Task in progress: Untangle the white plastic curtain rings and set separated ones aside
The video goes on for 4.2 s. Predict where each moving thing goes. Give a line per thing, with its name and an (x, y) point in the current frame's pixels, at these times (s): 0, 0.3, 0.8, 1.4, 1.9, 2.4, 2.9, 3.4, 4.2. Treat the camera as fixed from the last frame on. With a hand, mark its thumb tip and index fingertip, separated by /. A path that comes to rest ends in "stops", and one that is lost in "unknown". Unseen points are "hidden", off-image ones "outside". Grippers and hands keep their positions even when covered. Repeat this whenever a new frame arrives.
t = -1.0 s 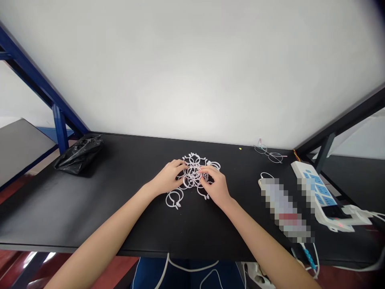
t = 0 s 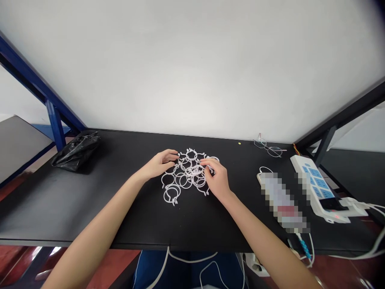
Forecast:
white plastic curtain ring: (171, 168) (170, 168) (168, 168) (174, 168) (183, 171) (184, 174) (183, 176) (185, 172) (188, 166)
left hand: (177, 165)/(178, 154) (169, 166)/(172, 158) (167, 165)/(173, 155) (180, 160)/(181, 161) (188, 168)/(188, 169) (188, 166)/(189, 167) (187, 166)/(190, 168) (189, 165)/(189, 168) (192, 172)/(192, 159)
right hand: (209, 167)/(200, 167) (207, 167)/(200, 168) (206, 166)/(201, 167) (204, 167)/(199, 163) (189, 180)/(187, 170) (190, 179)/(186, 172) (192, 177)/(189, 175) (194, 175)/(194, 179) (198, 170)/(197, 171)

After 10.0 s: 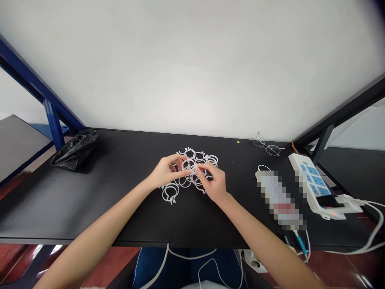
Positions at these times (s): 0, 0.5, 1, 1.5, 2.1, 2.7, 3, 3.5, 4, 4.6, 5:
white plastic curtain ring: (188, 165) (188, 164) (188, 165) (188, 166) (187, 165) (187, 165) (186, 165) (186, 166) (185, 167) (185, 169) (182, 170)
left hand: (190, 172)/(189, 161) (190, 173)/(189, 161) (189, 172)/(189, 162) (189, 173)/(188, 162) (189, 172)/(189, 162) (189, 171)/(188, 162) (189, 172)/(187, 163) (188, 170)/(187, 164) (188, 171)/(189, 167) (190, 167)/(193, 169) (188, 166)/(187, 173)
right hand: (199, 169)/(196, 168) (199, 169)/(196, 168) (198, 170)/(196, 170) (198, 171)/(195, 170) (198, 170)/(196, 171) (198, 170)/(196, 171) (196, 172)/(195, 172) (196, 172)/(195, 173) (196, 173)/(194, 177) (196, 173)/(193, 177) (192, 178)/(191, 182)

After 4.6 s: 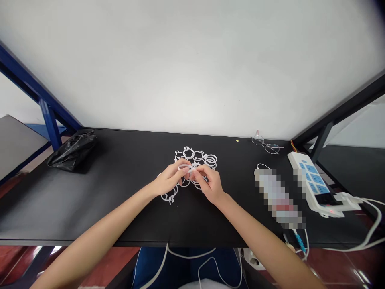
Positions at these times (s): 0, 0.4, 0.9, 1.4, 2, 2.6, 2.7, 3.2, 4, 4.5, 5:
white plastic curtain ring: (184, 169) (181, 170) (181, 170) (181, 170) (142, 148) (141, 151) (141, 152) (137, 156) stops
white plastic curtain ring: hidden hidden hidden hidden (165, 183) (165, 183) (165, 183) (167, 180) (170, 180) (174, 173) (183, 173)
left hand: (189, 166)/(192, 168) (187, 166)/(187, 172) (188, 167)/(186, 173) (188, 167)/(185, 173) (150, 143)/(143, 148) (148, 149)/(141, 148) (149, 149)/(145, 146) (171, 173)/(171, 171) (171, 172)/(172, 173) (178, 168)/(180, 165) (189, 170)/(191, 165)
right hand: (195, 172)/(192, 176) (191, 177)/(190, 182) (191, 178)/(191, 186) (189, 177)/(189, 184) (195, 173)/(194, 171) (172, 204)/(168, 199) (178, 195)/(171, 194) (181, 188)/(177, 189) (189, 179)/(186, 182) (196, 173)/(195, 172) (196, 172)/(195, 160)

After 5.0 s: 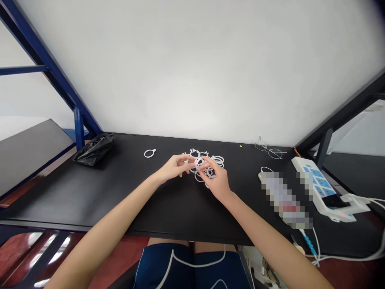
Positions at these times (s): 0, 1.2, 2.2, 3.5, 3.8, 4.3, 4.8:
left hand: (196, 165)/(197, 163) (196, 163)/(197, 165) (182, 161)/(177, 168) (193, 158)/(186, 164) (191, 156)/(191, 160) (200, 170)/(200, 159) (197, 167)/(198, 164)
right hand: (202, 169)/(200, 157) (205, 165)/(203, 164) (197, 171)/(196, 165) (198, 171)/(196, 173) (199, 171)/(198, 173) (202, 168)/(202, 170) (203, 169)/(201, 171)

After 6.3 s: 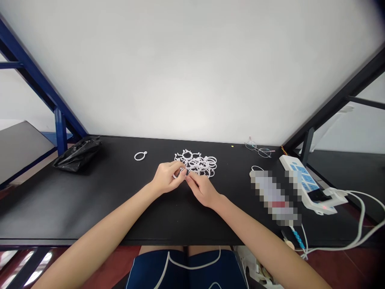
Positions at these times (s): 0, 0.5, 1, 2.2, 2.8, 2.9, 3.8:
white plastic curtain ring: (180, 173) (181, 172) (180, 172) (180, 173) (154, 156) (154, 156) (150, 158)
left hand: (185, 172)/(185, 174) (183, 168)/(186, 170) (181, 167)/(184, 170) (181, 169)/(183, 175) (167, 155)/(158, 158) (165, 157)/(155, 159) (153, 157)/(147, 154)
right hand: (187, 178)/(193, 187) (189, 178)/(187, 185) (187, 180)/(188, 184) (188, 181)/(191, 188) (194, 172)/(197, 181) (194, 172)/(197, 181) (192, 175)/(194, 184)

